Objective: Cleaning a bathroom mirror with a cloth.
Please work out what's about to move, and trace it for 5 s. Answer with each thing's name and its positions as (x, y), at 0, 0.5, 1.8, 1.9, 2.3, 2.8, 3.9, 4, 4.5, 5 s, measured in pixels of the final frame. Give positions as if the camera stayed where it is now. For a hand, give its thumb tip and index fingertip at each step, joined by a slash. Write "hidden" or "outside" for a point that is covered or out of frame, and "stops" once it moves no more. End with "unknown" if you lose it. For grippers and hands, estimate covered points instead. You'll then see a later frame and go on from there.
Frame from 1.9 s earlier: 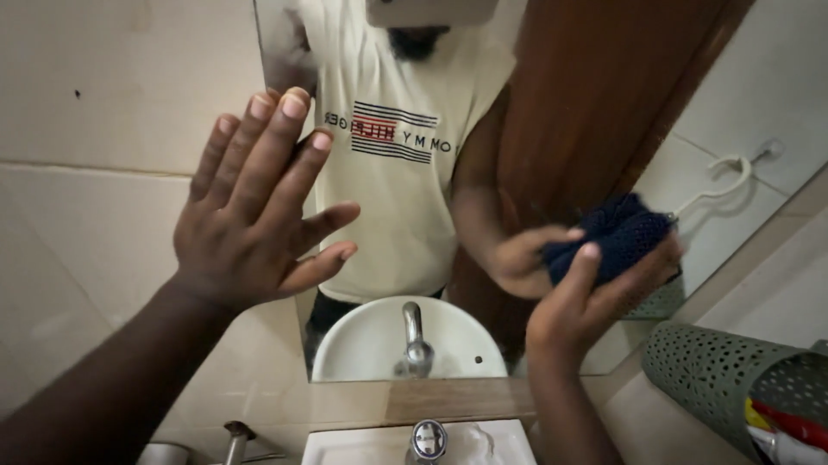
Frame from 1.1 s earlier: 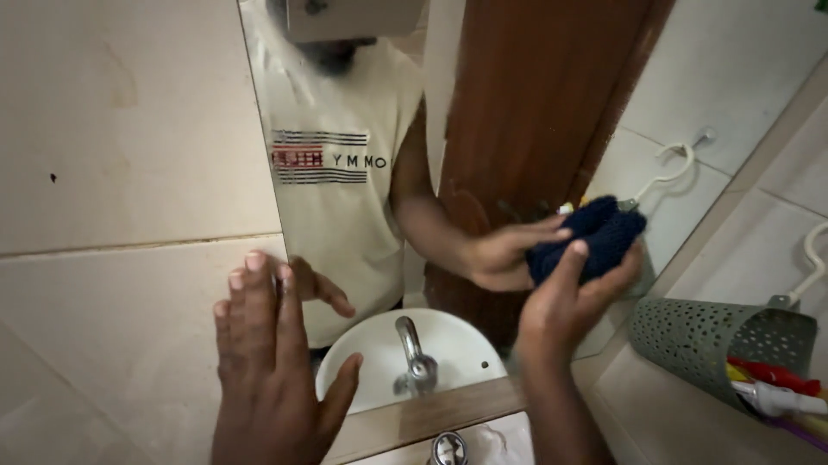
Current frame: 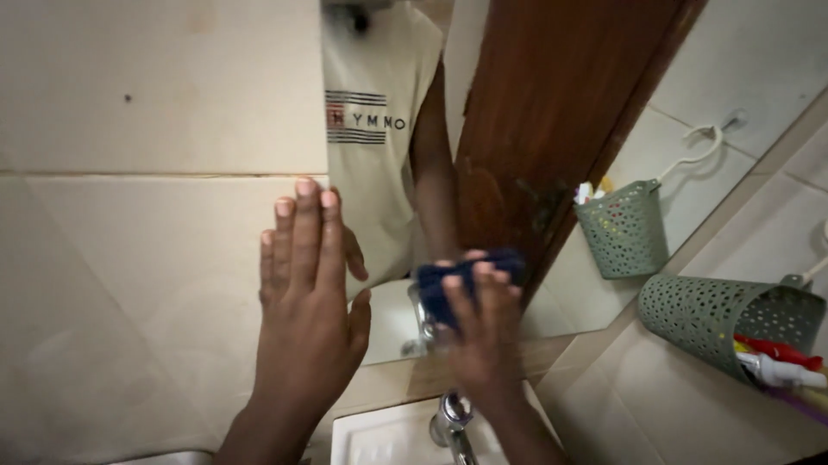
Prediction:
dark blue cloth: (468, 289) (505, 189) (558, 265) (561, 242) (411, 317) (423, 203) (467, 193) (554, 165) (423, 197) (690, 168)
left hand: (361, 295)/(321, 198) (315, 292)/(324, 200) (365, 273)/(320, 204) (361, 270)/(317, 202) (344, 258)/(313, 204) (322, 218)/(305, 154) (334, 186)/(321, 117) (342, 184)/(331, 119) (351, 203)/(343, 126) (385, 217)/(341, 131)
right hand: (438, 326)/(446, 280) (464, 211)/(536, 168) (543, 263)/(598, 259) (551, 244)/(607, 243) (366, 340)/(407, 300) (385, 214)/(441, 174) (424, 239)/(439, 194) (513, 196)/(562, 143) (389, 252)/(398, 186) (659, 190)/(730, 166)

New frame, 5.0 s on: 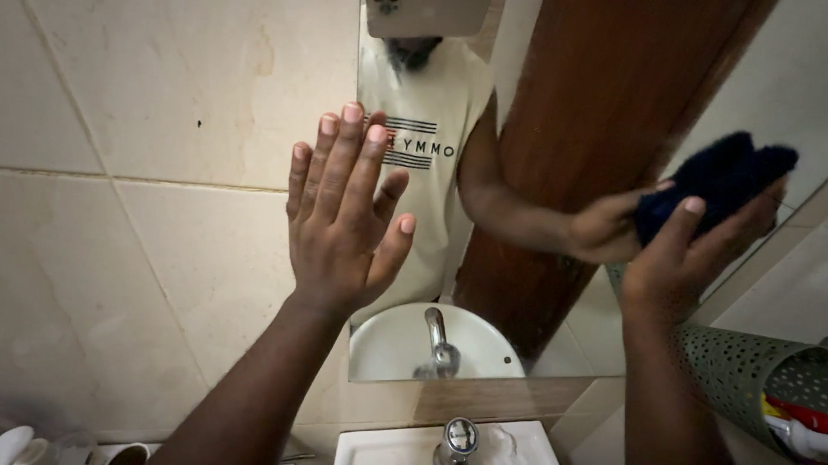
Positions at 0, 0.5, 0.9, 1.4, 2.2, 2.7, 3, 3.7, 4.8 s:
dark blue cloth: (719, 191) (727, 239) (713, 263) (599, 156) (619, 143) (504, 252) (623, 163) (598, 221) (780, 166)
left hand: (404, 208)/(373, 131) (410, 205)/(380, 129) (413, 208)/(376, 130) (413, 211)/(373, 131) (423, 213)/(384, 131) (425, 222)/(384, 131) stops
right hand: (685, 212)/(764, 191) (704, 246)/(771, 243) (706, 265)/(771, 265) (546, 181)/(614, 139) (577, 155)/(669, 130) (460, 288)/(486, 238) (582, 177)/(673, 158) (552, 244)/(617, 203) (746, 182)/outside

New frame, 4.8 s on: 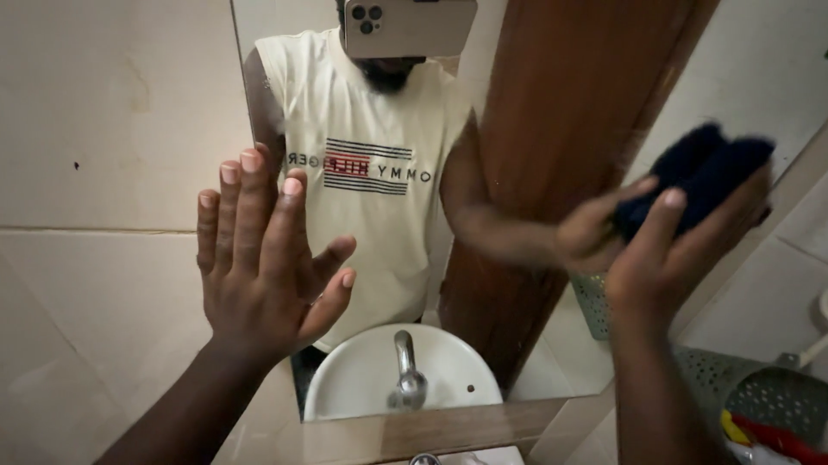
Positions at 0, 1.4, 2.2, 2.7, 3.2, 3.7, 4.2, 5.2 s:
dark blue cloth: (701, 183) (615, 196) (542, 228) (503, 325) (404, 312) (486, 258) (532, 343) (507, 387)
left hand: (342, 260)/(284, 179) (342, 266)/(278, 180) (311, 249)/(287, 175) (321, 243)/(301, 175) (322, 244)/(293, 181) (332, 253)/(298, 183) (330, 248)/(300, 182) (340, 252)/(306, 180)
right hand: (672, 201)/(755, 183) (583, 206)/(667, 208) (510, 237)/(590, 228) (468, 343)/(528, 316) (381, 347)/(409, 293) (452, 268)/(523, 248) (517, 345)/(571, 347) (532, 374)/(524, 374)

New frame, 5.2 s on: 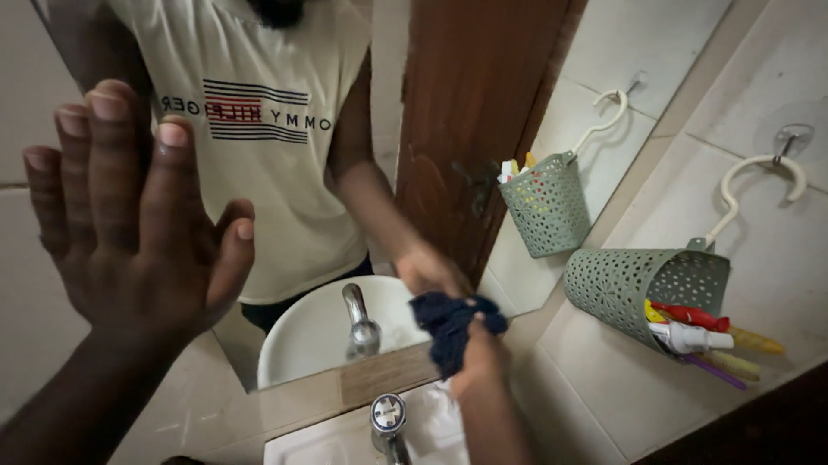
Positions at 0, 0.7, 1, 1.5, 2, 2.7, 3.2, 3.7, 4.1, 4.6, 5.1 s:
dark blue cloth: (457, 329) (506, 308) (522, 296) (526, 299) (516, 279) (530, 216) (532, 248) (568, 221) (541, 166) (519, 182) (381, 223)
left hand: (236, 216)/(167, 127) (245, 220)/(175, 137) (246, 220)/(178, 136) (248, 221)/(177, 139) (245, 223)/(176, 141) (243, 228)/(174, 143) (244, 228)/(177, 146) (248, 225)/(181, 146) (239, 226)/(172, 146) (237, 225)/(173, 135) (226, 239)/(164, 138)
right hand: (479, 312)/(472, 314) (522, 303)/(532, 297) (537, 289)/(546, 284) (543, 289)/(547, 281) (526, 266)/(542, 263) (520, 230)/(567, 205) (523, 259)/(568, 237) (559, 235)/(609, 213) (522, 187)/(587, 157) (499, 192)/(561, 172) (349, 267)/(363, 208)

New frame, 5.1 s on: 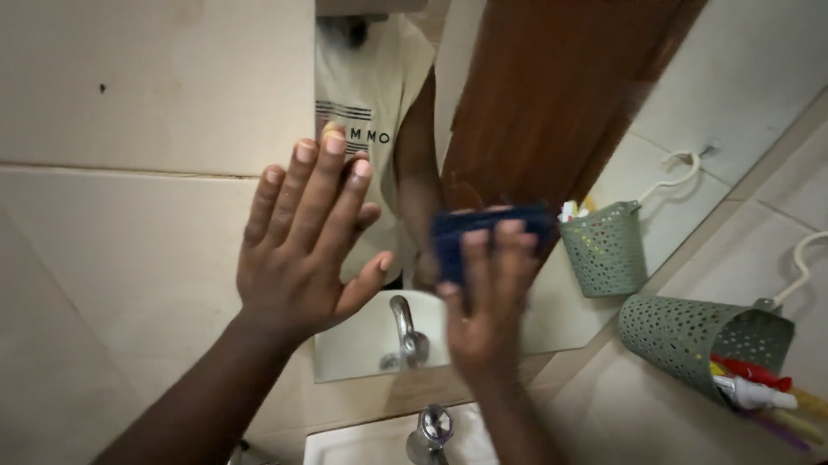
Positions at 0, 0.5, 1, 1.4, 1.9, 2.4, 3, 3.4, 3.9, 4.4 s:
dark blue cloth: (490, 245) (458, 188) (541, 191) (468, 233) (422, 213) (412, 207) (449, 217) (435, 250) (430, 274) (455, 227)
left hand: (386, 247)/(356, 162) (383, 265)/(342, 165) (392, 273)/(340, 169) (388, 273)/(351, 184) (402, 261)/(350, 178) (429, 248)/(400, 195) (487, 246)/(461, 194) (472, 277)/(408, 236) (463, 314)/(462, 261) (480, 259)/(462, 188)
right hand: (453, 280)/(480, 232) (412, 228)/(456, 156) (512, 204)/(581, 179) (424, 274)/(461, 230) (426, 270)/(425, 238) (531, 407)/(517, 371) (538, 411)/(560, 360) (568, 329)/(627, 257) (577, 303)/(654, 237) (576, 317)/(655, 256)

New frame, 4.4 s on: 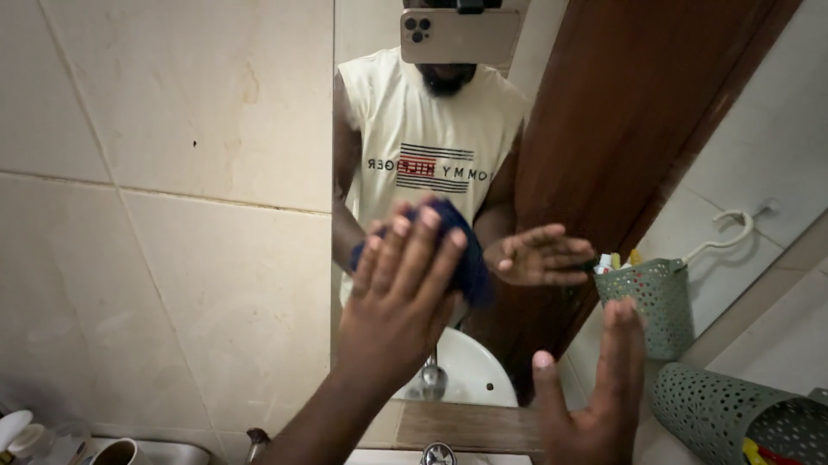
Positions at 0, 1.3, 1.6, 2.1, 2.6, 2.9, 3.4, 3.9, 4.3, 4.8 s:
dark blue cloth: (430, 254) (454, 291) (463, 292) (470, 288) (406, 296) (510, 300) (390, 307) (355, 318) (383, 245) (393, 250)
left hand: (452, 285)/(436, 222) (421, 361)/(466, 292) (376, 246)/(381, 188) (360, 192)/(363, 134) (362, 220)/(353, 142) (331, 211)/(336, 146) (305, 205)/(316, 168) (278, 225)/(298, 183) (261, 264)/(286, 193) (263, 307)/(302, 242)
right hand: (542, 355)/(618, 305) (439, 340)/(473, 312) (434, 309)/(489, 288) (414, 303)/(452, 282) (374, 327)/(387, 285) (474, 309)/(513, 268) (357, 341)/(353, 307) (335, 362)/(340, 324) (336, 271)/(371, 221) (356, 269)/(402, 226)

